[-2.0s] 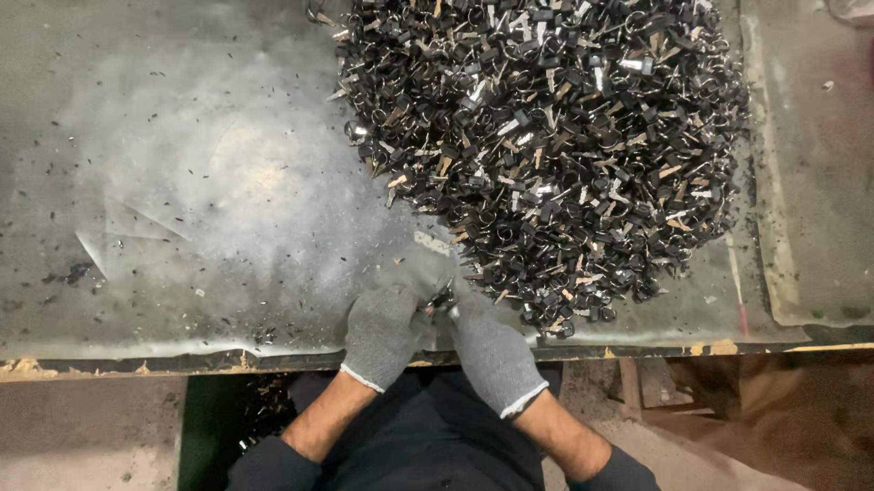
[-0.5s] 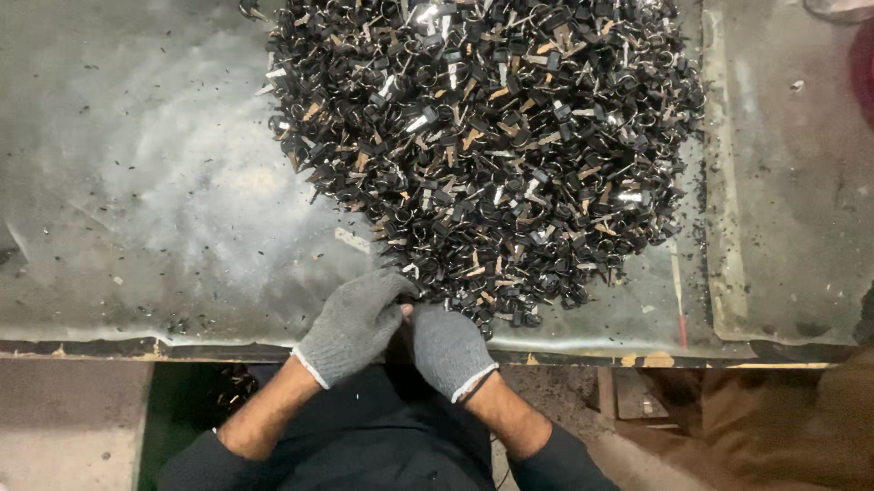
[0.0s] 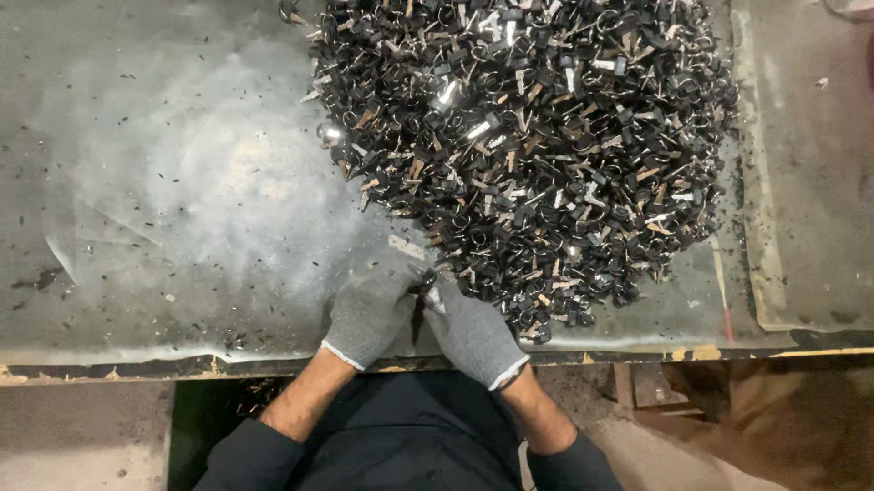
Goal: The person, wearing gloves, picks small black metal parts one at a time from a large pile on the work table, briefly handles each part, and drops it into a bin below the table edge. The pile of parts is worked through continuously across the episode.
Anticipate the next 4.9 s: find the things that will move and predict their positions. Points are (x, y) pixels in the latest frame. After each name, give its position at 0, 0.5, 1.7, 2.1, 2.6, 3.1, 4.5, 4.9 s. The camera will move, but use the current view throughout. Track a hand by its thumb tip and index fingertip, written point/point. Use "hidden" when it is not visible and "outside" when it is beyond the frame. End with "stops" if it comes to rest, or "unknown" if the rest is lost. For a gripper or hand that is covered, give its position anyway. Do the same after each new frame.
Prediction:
black-headed keys on a ring: (423, 285) (434, 285) (431, 295) (429, 308) (424, 304) (421, 294) (432, 289) (428, 295)
left hand: (413, 300)/(415, 283) (425, 305)/(429, 291) (415, 310)/(417, 293) (415, 310)/(416, 293) (414, 293)/(432, 277) (422, 307)/(423, 288) (416, 300)/(435, 275) (411, 299)/(425, 279)
right hand: (432, 313)/(447, 285) (451, 317)/(453, 298) (441, 321)/(450, 313) (449, 334)/(459, 318) (432, 352)/(445, 346) (444, 333)/(458, 328) (436, 310)/(451, 304) (446, 312)/(450, 304)

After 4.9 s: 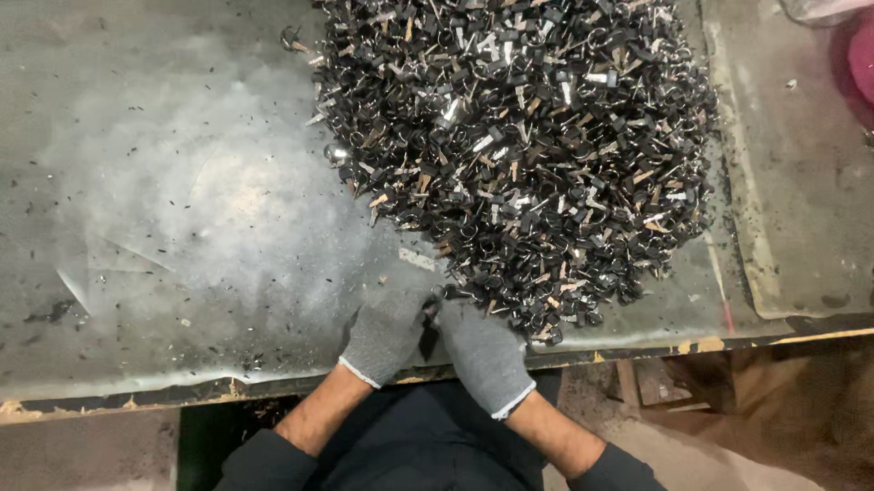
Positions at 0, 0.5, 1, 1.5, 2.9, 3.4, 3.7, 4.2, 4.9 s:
black-headed keys on a ring: (434, 306) (434, 305) (434, 311) (356, 344) hidden hidden hidden hidden hidden
left hand: (418, 311)/(431, 290) (420, 317)/(423, 293) (419, 328)/(425, 314) (352, 340)/(362, 337) (424, 321)/(434, 299) (427, 321)/(442, 294) (432, 310)/(435, 296) (430, 313)/(435, 291) (422, 317)/(427, 288)
right hand: (453, 322)/(457, 313) (445, 316)/(462, 304) (448, 336)/(460, 323) (452, 346)/(457, 334) (445, 330)/(457, 322) (462, 326)/(464, 320) (465, 324)/(466, 315) (447, 324)/(458, 322) (446, 329)/(458, 313)

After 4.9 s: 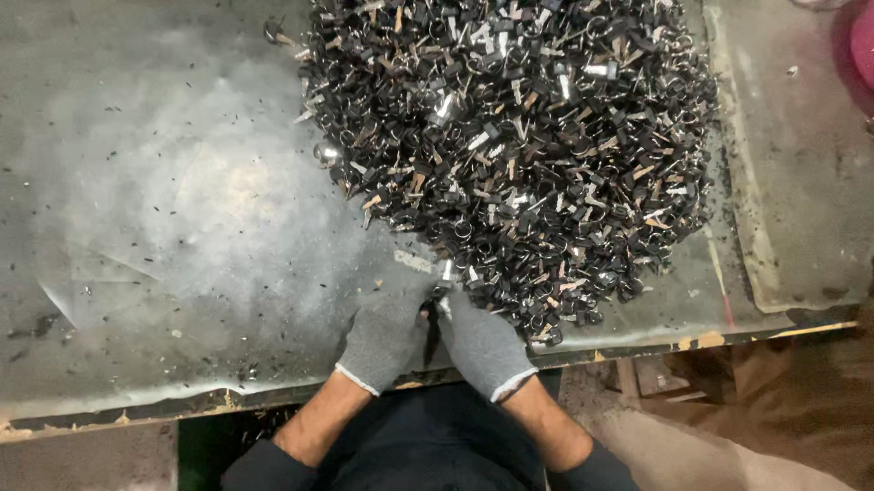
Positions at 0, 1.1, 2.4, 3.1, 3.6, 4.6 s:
black-headed keys on a ring: (437, 295) (432, 304) (431, 298) (437, 291) (440, 290) (419, 289)
left hand: (420, 315)/(424, 286) (416, 326)/(413, 321) (415, 313)/(415, 297) (414, 318)/(417, 299) (411, 319)/(416, 301) (420, 308)/(414, 282)
right hand: (444, 326)/(457, 310) (455, 332)/(461, 324) (441, 317)/(458, 311) (437, 323)/(455, 295) (434, 308)/(458, 282) (443, 337)/(459, 312)

